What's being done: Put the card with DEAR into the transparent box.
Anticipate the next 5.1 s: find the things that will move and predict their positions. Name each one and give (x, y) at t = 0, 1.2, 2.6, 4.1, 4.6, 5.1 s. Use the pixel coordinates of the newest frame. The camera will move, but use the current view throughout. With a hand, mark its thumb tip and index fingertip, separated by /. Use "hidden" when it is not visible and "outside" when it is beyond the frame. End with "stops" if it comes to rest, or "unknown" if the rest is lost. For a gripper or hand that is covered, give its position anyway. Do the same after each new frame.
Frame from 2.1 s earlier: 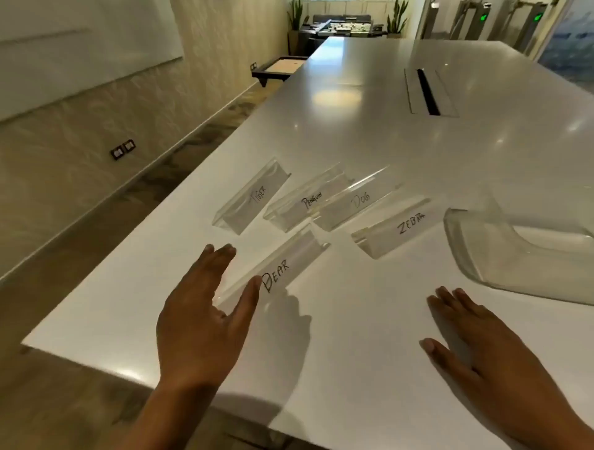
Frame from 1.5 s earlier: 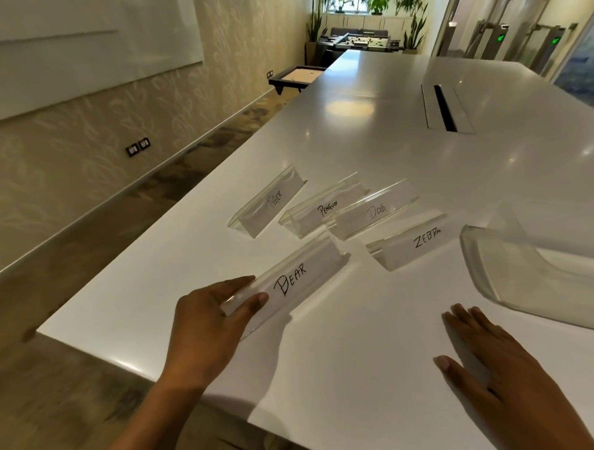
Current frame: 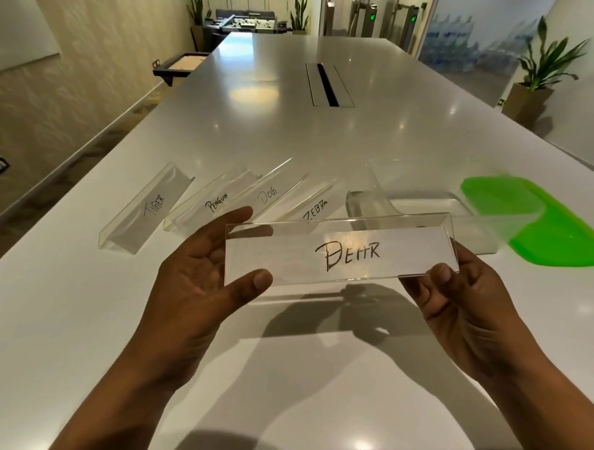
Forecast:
clear name card labeled DEAR (BEAR): (342, 251) (349, 252) (453, 190) (428, 202) (427, 206) (425, 207)
left hand: (278, 285)/(257, 211) (290, 297)/(264, 216) (308, 302)/(275, 237) (292, 299)/(259, 282) (292, 300)/(256, 284) (294, 294)/(261, 273)
right hand: (451, 275)/(419, 230) (460, 286)/(439, 242) (450, 225)/(432, 156) (423, 216)/(407, 190) (421, 220)/(406, 194) (394, 169)/(396, 146)

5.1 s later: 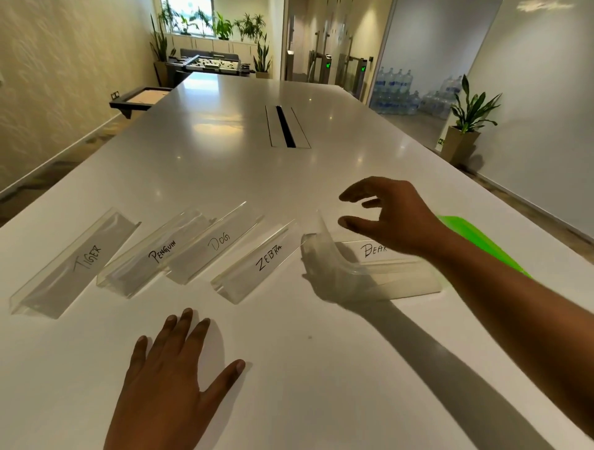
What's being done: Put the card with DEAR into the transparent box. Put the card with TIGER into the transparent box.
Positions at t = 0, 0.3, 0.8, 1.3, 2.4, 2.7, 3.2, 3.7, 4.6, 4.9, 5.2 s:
clear name card labeled TIGER: (81, 263) (81, 263) (81, 263) (81, 263) (66, 259) (26, 261) (104, 322) (239, 359) (283, 335) stops
left hand: (241, 358)/(209, 330) (236, 361)/(204, 308) (234, 362)/(203, 309) (144, 299)/(135, 273) (33, 269)/(22, 263) outside outside/(19, 328) (143, 389)/(160, 355) (212, 399)/(210, 309) (210, 403)/(205, 316) (216, 397)/(204, 321)
right hand: (340, 220)/(341, 197) (302, 332)/(301, 307) (289, 369)/(292, 313) (284, 365)/(293, 329) (284, 356)/(292, 317) (284, 360)/(294, 327) (286, 377)/(289, 323) (312, 396)/(301, 317) (374, 358)/(351, 314) (382, 353)/(353, 302) (378, 351)/(352, 301)

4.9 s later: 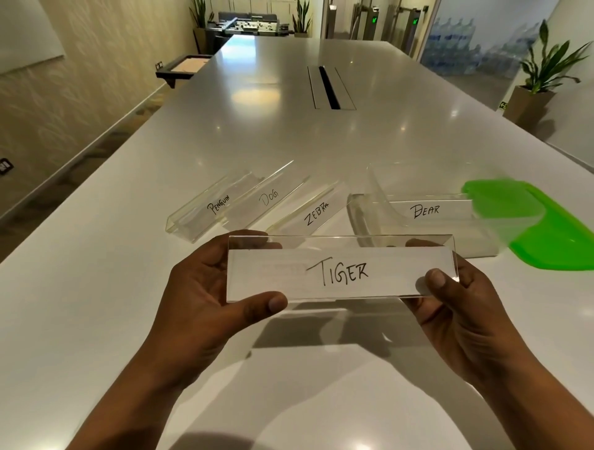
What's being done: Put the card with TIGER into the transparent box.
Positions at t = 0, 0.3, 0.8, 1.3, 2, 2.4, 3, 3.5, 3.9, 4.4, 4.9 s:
clear name card labeled TIGER: (342, 269) (341, 268) (340, 269) (376, 279) (446, 173) (456, 186) (446, 219) (440, 225) (440, 226) (438, 234) (438, 234)
left hand: (288, 305)/(275, 242) (290, 305)/(276, 245) (292, 304)/(276, 245) (334, 313)/(308, 254) (305, 324)/(289, 262) (297, 318)/(282, 277) (297, 317)/(282, 281) (297, 316)/(283, 277) (298, 315)/(283, 278) (296, 315)/(283, 271) (295, 314)/(281, 271)
right hand: (446, 283)/(411, 244) (441, 282)/(410, 243) (501, 237)/(435, 198) (372, 310)/(346, 239) (439, 210)/(421, 148) (451, 211)/(437, 175) (438, 235)/(422, 209) (434, 219)/(417, 213) (436, 219)/(418, 215) (411, 161)/(418, 145) (336, 300)/(349, 256)

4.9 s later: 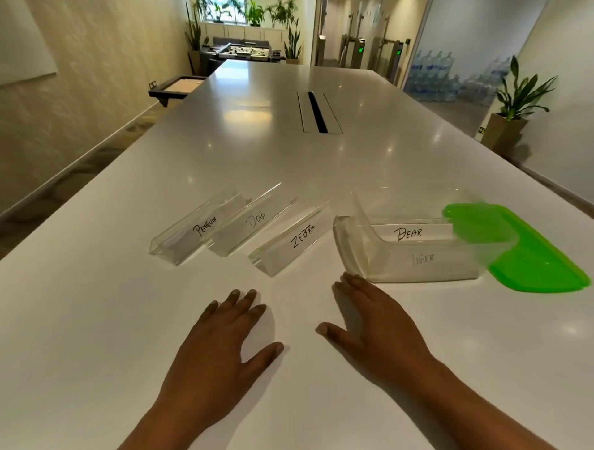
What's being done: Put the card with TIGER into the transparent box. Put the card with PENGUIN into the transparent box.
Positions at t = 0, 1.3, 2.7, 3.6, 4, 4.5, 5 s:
clear name card labeled PENGUIN: (200, 227) (200, 222) (209, 336) (311, 303) (316, 287) (313, 289) (313, 294)
left hand: (279, 341)/(266, 295) (186, 231)/(170, 217) (169, 350)/(168, 324) (245, 320)/(240, 266) (259, 337)/(237, 260) (254, 336)/(241, 259) (247, 341)/(241, 273)
right hand: (320, 325)/(334, 279) (321, 313)/(339, 297) (318, 342)/(326, 273) (408, 338)/(383, 279) (416, 319)/(387, 264) (406, 314)/(381, 259) (416, 316)/(385, 257)

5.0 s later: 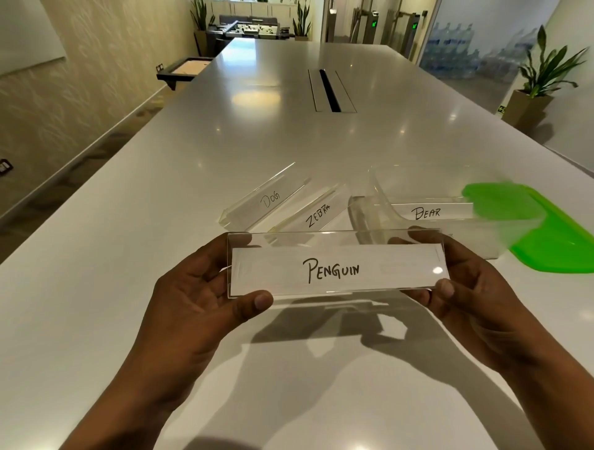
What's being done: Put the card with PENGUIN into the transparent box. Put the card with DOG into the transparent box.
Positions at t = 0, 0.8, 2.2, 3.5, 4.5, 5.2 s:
clear name card labeled PENGUIN: (336, 265) (373, 290) (437, 196) (425, 208) stops
left hand: (271, 310)/(264, 244) (330, 351)/(302, 253) (286, 292)/(269, 258) (284, 289)/(270, 259) (283, 293)/(266, 252) (255, 207)/(238, 184)
right hand: (442, 288)/(407, 233) (372, 325)/(350, 249) (434, 214)/(420, 181) (426, 165)/(416, 154) (343, 303)/(345, 263) (342, 307)/(341, 264)

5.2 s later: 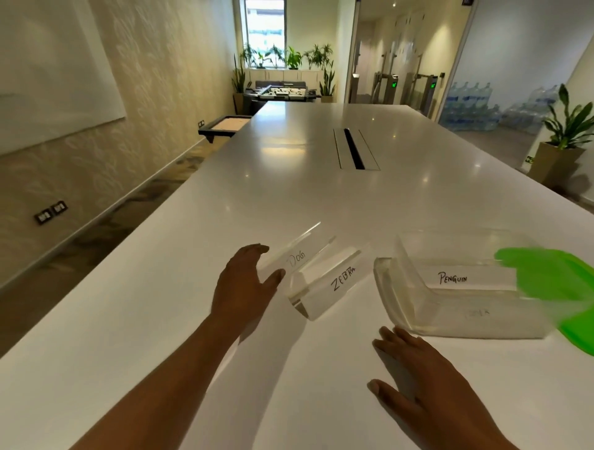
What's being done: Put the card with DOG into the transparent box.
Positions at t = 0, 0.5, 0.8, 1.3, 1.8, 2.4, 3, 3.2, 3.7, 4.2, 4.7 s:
clear name card labeled DOG: (293, 258) (293, 257) (264, 265) (222, 343) (297, 373) (361, 365) (367, 338) (369, 335) (370, 336) (371, 336) (382, 366)
left hand: (282, 270)/(266, 246) (276, 265)/(274, 253) (246, 277)/(245, 263) (189, 372)/(188, 345) (253, 389)/(258, 356) (304, 372)/(302, 323) (299, 382)/(277, 305) (298, 380)/(280, 307) (304, 381)/(282, 301) (305, 382)/(285, 299) (321, 410)/(300, 319)
right hand: (370, 389)/(368, 336) (370, 387)/(369, 337) (370, 390)/(369, 339) (373, 386)/(371, 340) (389, 408)/(381, 325) (449, 399)/(423, 324) (462, 369)/(430, 299) (465, 369)/(432, 300) (470, 370)/(435, 299) (465, 368)/(433, 301) (482, 346)/(460, 279)

